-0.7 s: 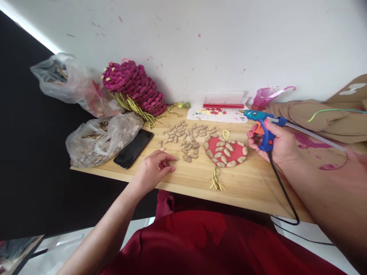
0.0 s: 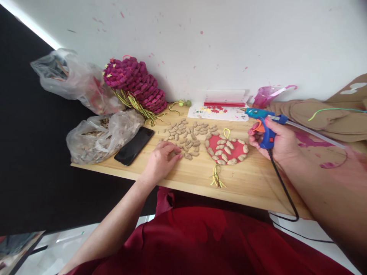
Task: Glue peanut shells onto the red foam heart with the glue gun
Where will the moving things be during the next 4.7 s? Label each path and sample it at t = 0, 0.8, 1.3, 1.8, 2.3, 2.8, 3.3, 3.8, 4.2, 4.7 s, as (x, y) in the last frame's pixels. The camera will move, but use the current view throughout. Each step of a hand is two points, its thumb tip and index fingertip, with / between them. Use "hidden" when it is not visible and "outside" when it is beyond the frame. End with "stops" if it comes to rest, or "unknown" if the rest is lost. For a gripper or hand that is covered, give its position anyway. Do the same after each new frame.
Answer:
left hand: (179, 154)/(180, 153) (189, 160)/(192, 154) (185, 159)/(189, 155) (202, 153)/(206, 140) (210, 163)/(213, 141) (211, 168)/(216, 147) (175, 142)/(179, 130) (166, 141)/(171, 133) (161, 139)/(163, 129) (168, 148)/(171, 136)
right hand: (262, 116)/(256, 127) (261, 118)/(256, 128) (262, 119)/(256, 127) (261, 119)/(257, 126) (261, 121)/(257, 127) (259, 122)/(254, 129) (257, 123)/(253, 129) stops

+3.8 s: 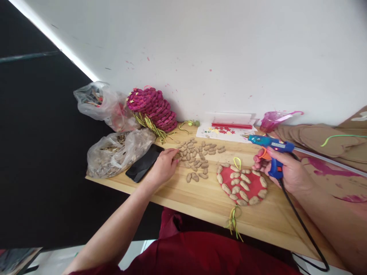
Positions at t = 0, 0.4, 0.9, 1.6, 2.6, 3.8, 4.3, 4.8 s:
left hand: (175, 159)/(180, 151) (171, 158)/(173, 147) (177, 167)/(180, 155) (176, 170)/(181, 166) (180, 167)/(176, 170) (180, 173)/(183, 171) (176, 170)/(180, 168) (173, 156)/(177, 156)

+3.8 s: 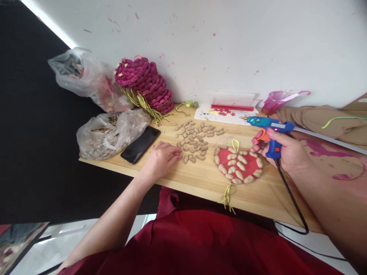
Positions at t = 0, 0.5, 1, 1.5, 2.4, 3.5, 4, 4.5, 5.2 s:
left hand: (177, 155)/(180, 153) (173, 151)/(177, 150) (170, 138)/(174, 138) (172, 127)/(177, 125) (187, 120)/(195, 121) (208, 137)/(210, 139) (219, 131)/(224, 132) (207, 125)/(214, 126) (198, 122)/(206, 121)

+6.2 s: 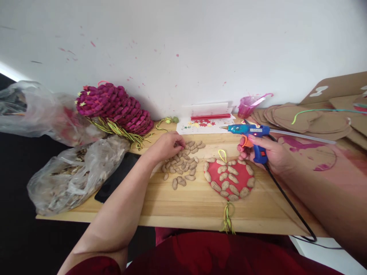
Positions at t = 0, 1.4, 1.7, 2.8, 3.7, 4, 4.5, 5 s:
left hand: (180, 147)/(183, 147) (183, 139)/(185, 138) (181, 139)/(184, 140) (181, 139)/(189, 138) (172, 128)/(175, 128) (166, 131)/(171, 130) (170, 140)/(175, 137) (170, 138)/(174, 138)

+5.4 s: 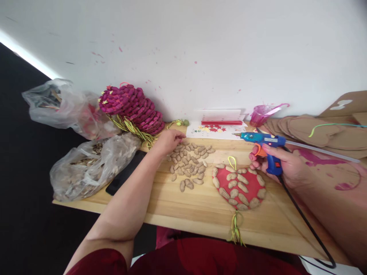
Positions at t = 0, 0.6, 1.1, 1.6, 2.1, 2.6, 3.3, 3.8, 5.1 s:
blue hot glue gun: (269, 147) (269, 146) (269, 147) (269, 147) (269, 147) (269, 146) (269, 147) (268, 146) (352, 185)
peanut shell half: hidden hidden hidden hidden hidden hidden (186, 128) (189, 128) (193, 132)
left hand: (180, 139)/(185, 137) (179, 129)/(178, 138) (181, 130)/(177, 140) (178, 140)/(184, 139) (180, 140)/(183, 139) (179, 139)/(183, 139) (187, 127)/(185, 127) (191, 130)/(189, 130) (192, 134)/(192, 132)
right hand: (261, 146)/(255, 151) (261, 146)/(255, 151) (261, 146)/(256, 152) (261, 146)/(255, 152) (261, 146)/(256, 151) (261, 145)/(255, 151) (261, 146)/(256, 151) (260, 146)/(255, 151) (350, 179)/(352, 178)

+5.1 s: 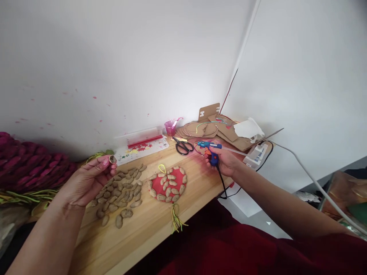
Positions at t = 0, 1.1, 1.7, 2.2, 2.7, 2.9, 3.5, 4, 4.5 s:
black-handled scissors: (182, 145) (182, 145) (182, 145) (182, 145) (182, 145) (182, 145) (178, 144) (175, 145) (152, 155)
peanut shell half: (112, 159) (111, 161) (113, 161) (115, 160) (112, 160) (112, 160) (118, 161) (126, 161) (133, 163)
left hand: (113, 162)/(110, 159) (112, 164)/(110, 163) (114, 164)/(110, 160) (116, 162)/(113, 160) (115, 161)/(110, 160) (114, 161)/(110, 160) (119, 162)/(118, 160) (123, 161)/(125, 160) (131, 164)/(132, 163)
right hand: (208, 149)/(207, 148) (206, 158)/(205, 155) (204, 157)/(212, 163) (206, 152)/(209, 157) (205, 158)/(207, 160) (206, 158)/(211, 163) (177, 147)/(182, 147) (174, 153)/(176, 152) (137, 171)/(144, 164)

